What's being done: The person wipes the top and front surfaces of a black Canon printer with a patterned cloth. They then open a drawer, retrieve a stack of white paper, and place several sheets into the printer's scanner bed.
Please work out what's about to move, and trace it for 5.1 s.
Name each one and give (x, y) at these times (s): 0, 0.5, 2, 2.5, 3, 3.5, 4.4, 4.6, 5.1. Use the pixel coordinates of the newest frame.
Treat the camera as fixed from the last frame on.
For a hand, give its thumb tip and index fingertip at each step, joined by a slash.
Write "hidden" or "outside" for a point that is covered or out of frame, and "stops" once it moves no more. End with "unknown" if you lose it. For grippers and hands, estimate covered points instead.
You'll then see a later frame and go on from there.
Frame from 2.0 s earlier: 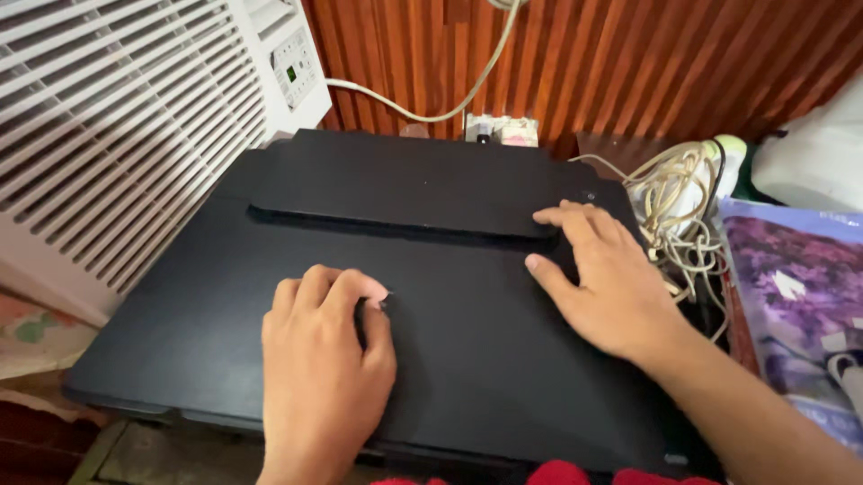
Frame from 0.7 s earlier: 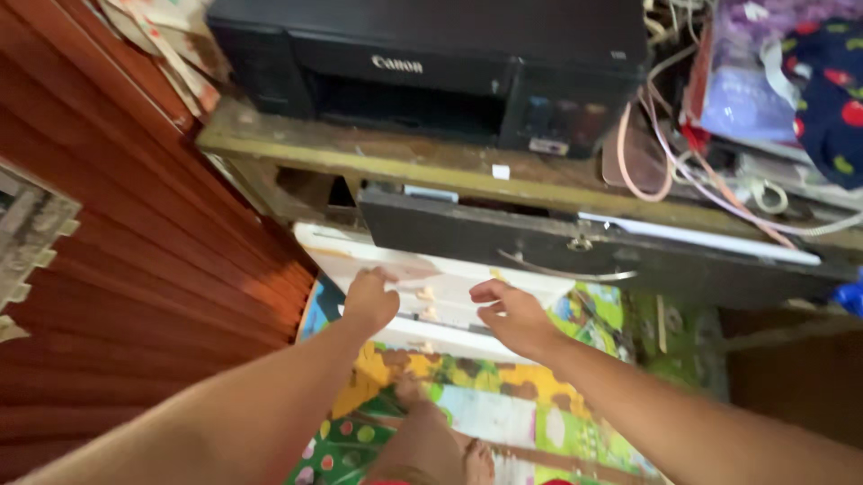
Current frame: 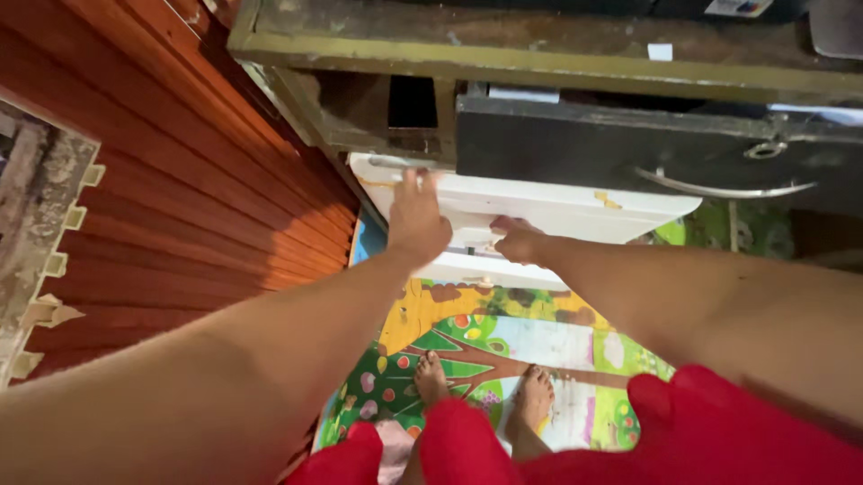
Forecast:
white top drawer: (485, 226) (502, 266) (479, 212) stops
white middle drawer with toiletries: (475, 244) (475, 244) (475, 244) (475, 244) (476, 236) (474, 272) (473, 230) stops
white bottom drawer: (479, 269) (479, 269) (479, 269) (479, 269) hidden hidden (470, 245) (462, 241) (463, 244)
left hand: (435, 222)/(436, 178) (400, 299)/(392, 266) (348, 185)/(381, 192) (419, 205)/(438, 204) (414, 226)/(422, 232) (407, 274)/(413, 278) (430, 239)/(429, 241) (432, 227)/(431, 220) (426, 264)/(428, 251)
right hand: (496, 250)/(491, 225) (479, 340)/(481, 308) (606, 213)/(577, 212) (505, 225)/(502, 224) (470, 254)/(474, 262) (491, 303)/(478, 307) (515, 252)/(515, 242) (494, 246)/(499, 226) (501, 270)/(502, 256)

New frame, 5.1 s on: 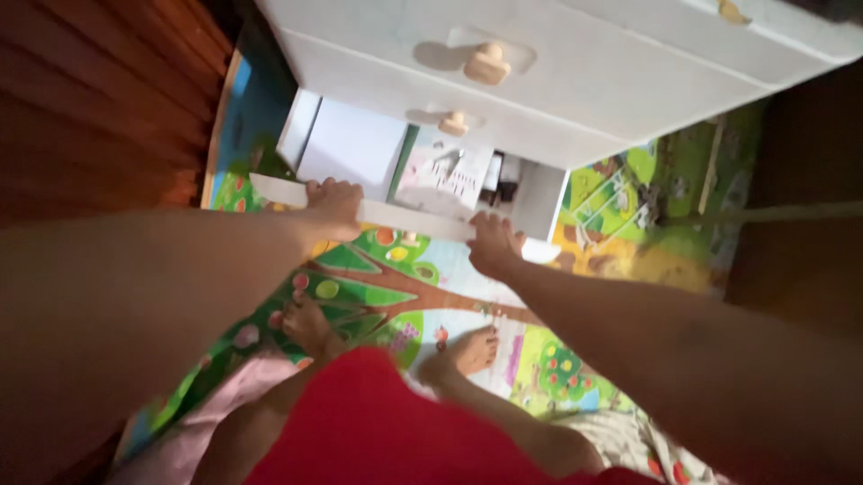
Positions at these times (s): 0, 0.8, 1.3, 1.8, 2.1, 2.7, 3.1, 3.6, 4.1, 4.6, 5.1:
white bottom drawer: (415, 195) (407, 208) (426, 165) (438, 172) (438, 190) (327, 231) stops
pale pink Heal Yourself book: (448, 172) (448, 172) (448, 172) (448, 172) (448, 172) (448, 172) (423, 196) (392, 203) (418, 223) (452, 224) (452, 224)
stack of large white paper: (351, 152) (351, 152) (351, 152) (351, 152) (351, 152) (351, 152) (351, 152) (351, 152) (321, 188) (322, 188) (338, 198)
left hand: (351, 224)/(356, 203) (260, 151)/(279, 160) (292, 75)/(301, 84) (306, 97)/(308, 111) (317, 147)/(305, 159) (278, 163)/(261, 145) (367, 180)/(362, 169) (301, 185)/(272, 179) (319, 198)/(277, 198) (323, 200)/(287, 211) (351, 216)/(316, 201)
right hand: (470, 246)/(473, 224) (546, 227)/(530, 230) (553, 171)/(591, 173) (577, 177)/(582, 172) (561, 242)/(563, 222) (458, 201)/(470, 212) (446, 205)/(447, 212) (427, 191)/(453, 208) (429, 204)/(412, 169) (412, 185)/(398, 149) (414, 198)/(424, 144)

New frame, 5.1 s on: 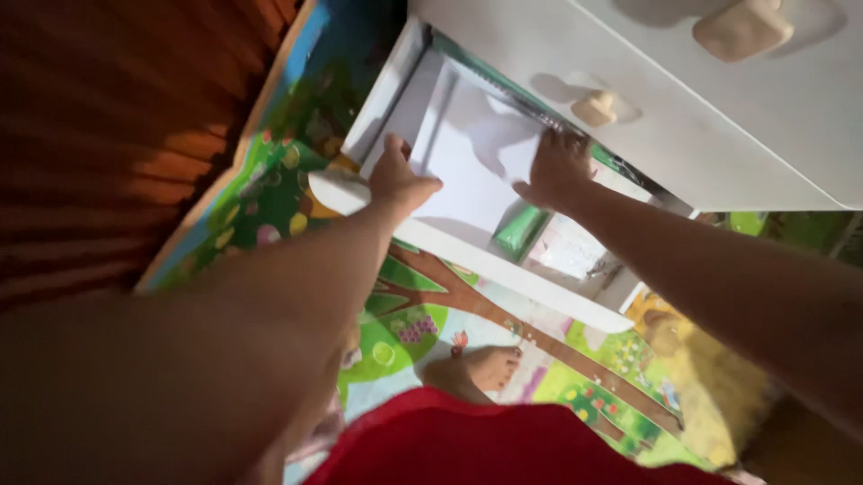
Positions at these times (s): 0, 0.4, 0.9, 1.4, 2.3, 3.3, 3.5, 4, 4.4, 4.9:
stack of large white paper: (465, 164) (515, 201) hidden hidden hidden hidden hidden hidden hidden hidden
left hand: (444, 183)/(409, 151) (463, 242)/(431, 211) (311, 216)/(299, 141) unknown
right hand: (515, 185)/(550, 126) (521, 266)/(547, 234) (551, 389)/(571, 343) unknown

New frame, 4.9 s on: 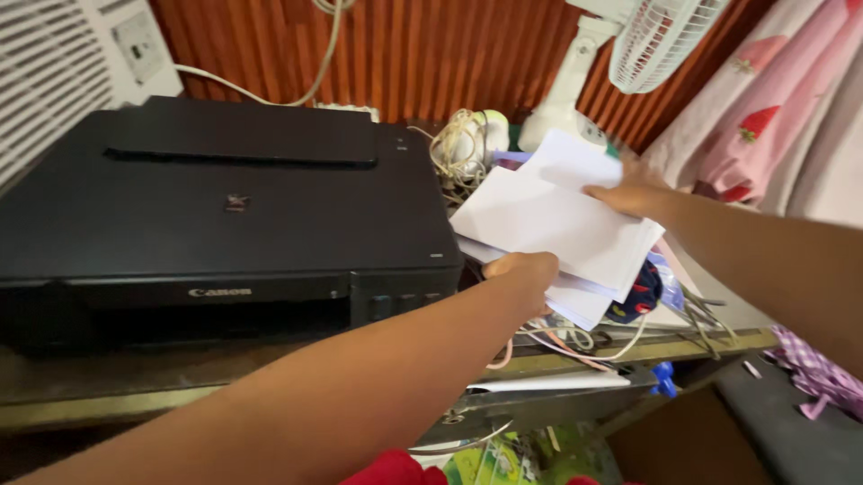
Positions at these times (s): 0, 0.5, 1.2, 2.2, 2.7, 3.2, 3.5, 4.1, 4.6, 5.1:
stack of large white paper: (566, 222) (563, 242) (489, 169) (489, 169) (489, 169) (489, 169) (489, 169) (581, 261) (588, 241) (594, 242)
stack of small white paper: (546, 232) (568, 226) (568, 226) (568, 226) (568, 226) (568, 226) (588, 253) (565, 229) (699, 237) (734, 291)
black printer rear tray cover: (249, 133) (249, 133) (259, 108) (296, 93) stops
left hand: (560, 246)/(532, 272) (547, 305)/(534, 324) (162, 163)/(165, 145) (184, 154)/(139, 143) (187, 159)/(138, 146) (278, 116)/(276, 103) (531, 251)/(542, 261) (525, 227)/(520, 246) (577, 198)/(569, 207) (526, 245)/(524, 254)
right hand: (588, 190)/(623, 155) (426, 165)/(436, 145) (345, 79)/(374, 79) (325, 147)/(358, 129) (316, 149)/(356, 134) (540, 213)/(569, 189) (572, 234)/(602, 211) (590, 208)/(602, 225) (755, 251)/(746, 264) (776, 292)/(793, 322)

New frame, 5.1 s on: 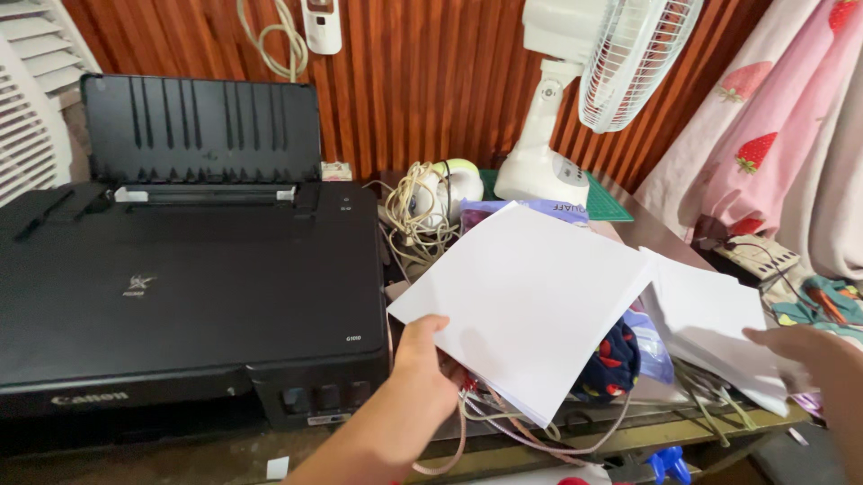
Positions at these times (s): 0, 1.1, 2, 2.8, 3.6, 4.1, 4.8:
stack of large white paper: (523, 304) (534, 234) (554, 261) (539, 252) (569, 267) (567, 265) (538, 247)
stack of small white paper: (712, 323) (493, 257) stops
left hand: (441, 315)/(446, 319) (487, 172)/(482, 179) (472, 305)/(480, 311) (464, 259)/(485, 287) (463, 268)/(479, 292) (473, 273)/(480, 289) (455, 271)/(472, 275)
right hand: (755, 330)/(778, 364) (617, 245)/(570, 257) (524, 320)/(570, 266) (465, 324)/(495, 278) (620, 286)/(671, 284) (684, 285)/(702, 290) (474, 270)/(514, 261)

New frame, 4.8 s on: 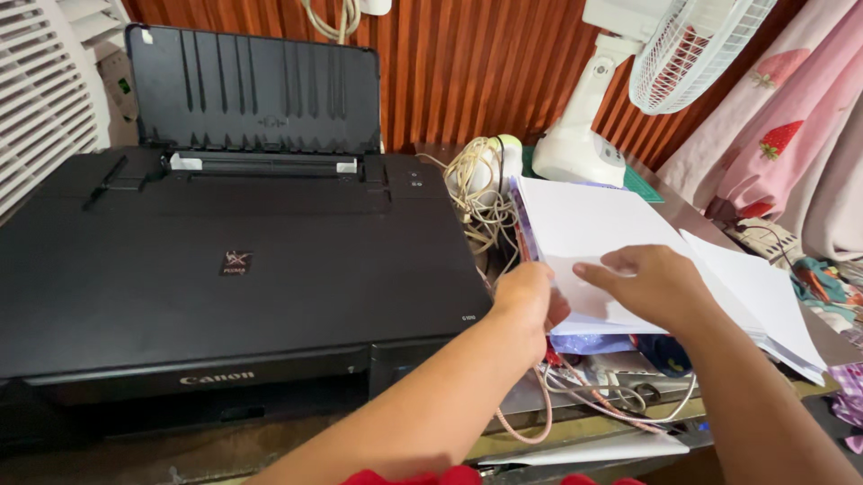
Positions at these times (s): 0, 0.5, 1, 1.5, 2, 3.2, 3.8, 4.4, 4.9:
stack of large white paper: (607, 249) (598, 255) (599, 273) (584, 300) stops
few white paper sheets: hidden (593, 238) (608, 247) (609, 268) (606, 258) (215, 24) (198, 55) (193, 93) (210, 93)
left hand: (545, 272)/(559, 277) (552, 263)/(563, 272) (547, 259)/(539, 260) (550, 267)/(548, 261) (561, 246)/(557, 234) (125, 61)/(126, 43) (123, 82)/(125, 72) (121, 168)/(117, 151) (228, 150)/(232, 134)
right hand: (575, 274)/(606, 266) (583, 261)/(590, 273) (602, 278)/(600, 260) (593, 273)/(608, 268) (649, 268)/(657, 285) (312, 64)/(317, 66) (288, 61)/(295, 65) (307, 160)/(312, 156) (520, 254)/(563, 233)

